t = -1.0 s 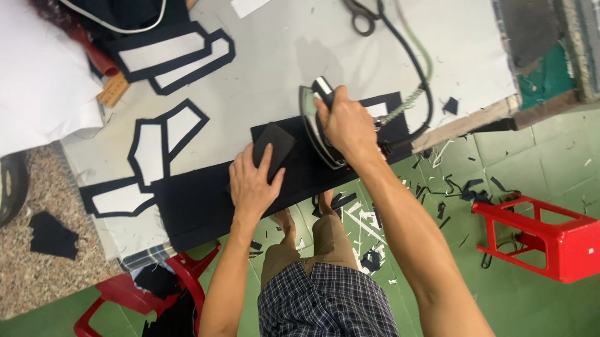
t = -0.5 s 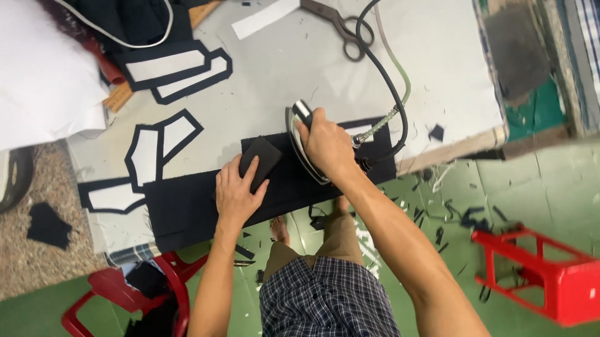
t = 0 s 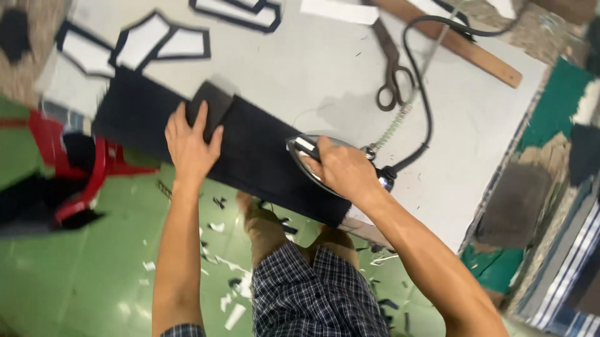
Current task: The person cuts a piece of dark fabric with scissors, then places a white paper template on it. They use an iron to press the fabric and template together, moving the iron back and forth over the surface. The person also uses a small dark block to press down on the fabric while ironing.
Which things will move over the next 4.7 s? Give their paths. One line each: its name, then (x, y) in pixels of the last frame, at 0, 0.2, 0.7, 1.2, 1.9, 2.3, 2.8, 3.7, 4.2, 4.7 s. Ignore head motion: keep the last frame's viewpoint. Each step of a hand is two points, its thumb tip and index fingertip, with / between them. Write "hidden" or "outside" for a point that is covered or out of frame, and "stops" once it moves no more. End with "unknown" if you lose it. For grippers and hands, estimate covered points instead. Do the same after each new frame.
steam iron: (328, 164) (344, 170) (345, 169) (342, 169) (434, 177) (475, 133) stops
small dark pressing block: (206, 112) (206, 112) (205, 108) (205, 109) (327, 167) (325, 142) (306, 66) stops
large tailor's scissors: (390, 56) (390, 56) (390, 56) (390, 56) (390, 56) (390, 56) (397, 53) (422, 226) (401, 225) (397, 223)
left hand: (221, 126)/(205, 104) (222, 125)/(204, 104) (225, 127)/(203, 102) (222, 127)/(203, 103) (326, 190)/(349, 163) (315, 164)/(345, 130) (325, 164)/(300, 148) (309, 207)/(279, 206) stops
right hand: (305, 159)/(326, 155) (323, 170)/(342, 165) (327, 174)/(346, 164) (327, 177)/(345, 162) (431, 165)/(455, 161) (477, 171)/(517, 135) (395, 99)/(400, 70) (452, 244)/(432, 234) (423, 243)/(413, 242) (417, 240)/(410, 237)

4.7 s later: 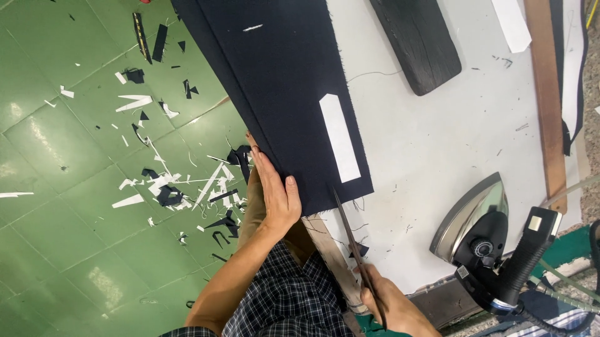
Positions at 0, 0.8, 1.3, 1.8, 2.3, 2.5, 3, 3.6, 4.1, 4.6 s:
large tailor's scissors: (358, 260) (338, 204) (328, 177) (356, 212) (260, 182) (249, 148) (260, 126) (269, 107) (244, 203) (289, 210)
large dark fabric piece: (270, 64) (270, 64) (270, 64) (235, 21) outside outside outside outside outside (258, 17)
left hand: (289, 178)/(260, 155) (289, 177)/(261, 153) (288, 177)/(261, 154) (302, 188)/(297, 185) (269, 16)/outside (274, 31)/outside (268, 35)/(291, 2) (268, 37)/(288, 2) (265, 43)/(290, 6) (294, 148)/(328, 114)
right hand: (362, 287)/(350, 270) (338, 236)/(336, 235) (322, 206)/(326, 207) (365, 258)/(339, 240) (232, 219)/(235, 205) (217, 173)/(213, 161) (223, 142)/(218, 142) (239, 120)/(215, 120) (189, 209)/(186, 202) (256, 219)/(241, 211)

